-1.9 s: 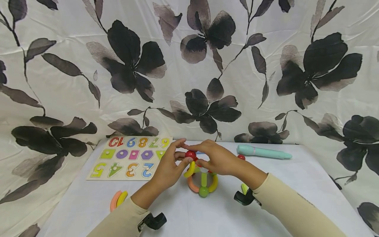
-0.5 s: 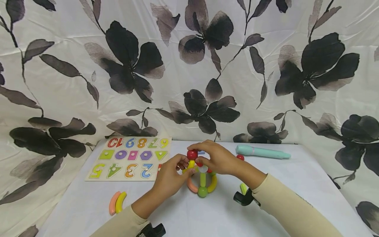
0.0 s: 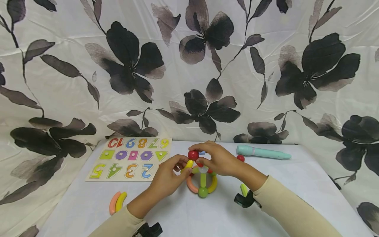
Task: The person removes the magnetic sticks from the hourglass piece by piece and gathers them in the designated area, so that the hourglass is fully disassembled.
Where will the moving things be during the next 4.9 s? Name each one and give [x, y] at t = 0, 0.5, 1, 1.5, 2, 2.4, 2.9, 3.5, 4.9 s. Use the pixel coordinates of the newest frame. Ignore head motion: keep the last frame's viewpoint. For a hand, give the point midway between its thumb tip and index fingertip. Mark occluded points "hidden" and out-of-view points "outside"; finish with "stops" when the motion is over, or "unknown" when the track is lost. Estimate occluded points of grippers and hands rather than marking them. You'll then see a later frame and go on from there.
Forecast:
yellow curved magnetic stick: [188, 166] [185, 164] [156, 171] [126, 180] [112, 189] [105, 198] [105, 201] stops
left hand: [185, 165] [181, 163] [153, 164] [125, 171] [112, 179] [106, 186] [106, 191] [106, 194] [193, 162]

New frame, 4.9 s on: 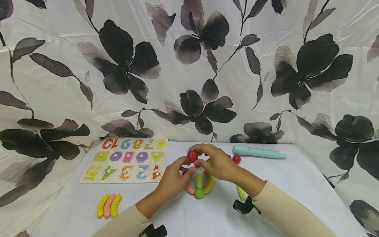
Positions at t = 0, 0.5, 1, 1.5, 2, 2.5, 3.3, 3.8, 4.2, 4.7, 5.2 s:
red magnetic ball: [192, 155] [192, 155] [196, 149] [220, 144] [243, 148] [247, 157] [244, 161] stops
short lime green magnetic stick: [208, 161] [208, 161] [208, 161] [208, 161] [208, 161] [208, 161] [208, 161] [208, 161] [207, 162] [207, 161] [220, 157]
right hand: [188, 156] [188, 156] [191, 150] [215, 145] [238, 148] [242, 156] [238, 154] [213, 160] [200, 163] [199, 163] [211, 160]

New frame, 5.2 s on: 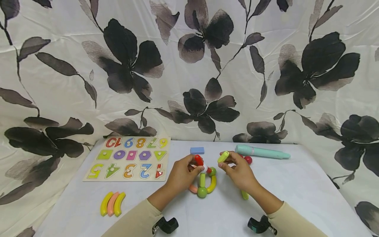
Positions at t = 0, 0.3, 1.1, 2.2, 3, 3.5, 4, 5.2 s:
short lime green magnetic stick: [223, 157] [237, 160] [251, 179] [249, 192] hidden hidden hidden [248, 193]
short red magnetic stick: [199, 160] [199, 160] [199, 160] [199, 160] [199, 161] [199, 160] [209, 154] [253, 180]
right hand: [214, 159] [228, 162] [244, 177] [238, 180] [197, 159] [193, 161] [202, 155] [244, 179]

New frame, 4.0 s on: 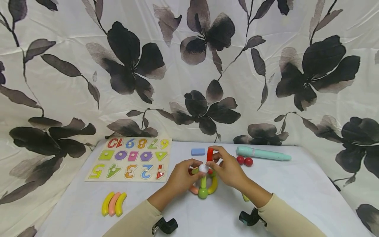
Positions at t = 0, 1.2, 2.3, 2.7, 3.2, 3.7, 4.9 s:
short red magnetic stick: [210, 155] [253, 181] [255, 194] stops
white magnetic ball: [203, 169] [203, 169] [203, 169] [203, 169] [204, 169] [205, 169] [221, 158]
left hand: [198, 169] [199, 169] [197, 169] [195, 169] [196, 169] [196, 170] [191, 174]
right hand: [203, 156] [245, 180] [237, 174] [205, 169] [197, 169] [198, 170] [214, 159]

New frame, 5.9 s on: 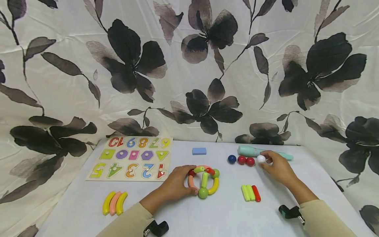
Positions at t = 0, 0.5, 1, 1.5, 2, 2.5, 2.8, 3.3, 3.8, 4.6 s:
short red magnetic stick: [210, 171] [210, 171] [210, 171] [210, 171] [211, 171] [212, 167] [212, 166] [215, 163] [239, 164] [262, 183]
right hand: [253, 159] [251, 162] [247, 158] [218, 169] [206, 172] [206, 170] [206, 169] [209, 166] [233, 163] [255, 181]

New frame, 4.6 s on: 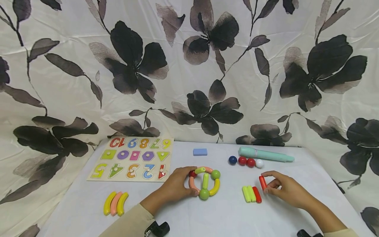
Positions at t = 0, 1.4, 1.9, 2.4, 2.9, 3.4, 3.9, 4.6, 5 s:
short red magnetic stick: [263, 184] [263, 196] stops
short lime green magnetic stick: [205, 181] [205, 181] [205, 181] [206, 181] [206, 182] [210, 181] [239, 173] [264, 180] [267, 191]
right hand: [256, 183] [245, 180] [215, 178] [201, 179] [199, 182] [205, 179] [233, 172] [257, 180] [258, 190]

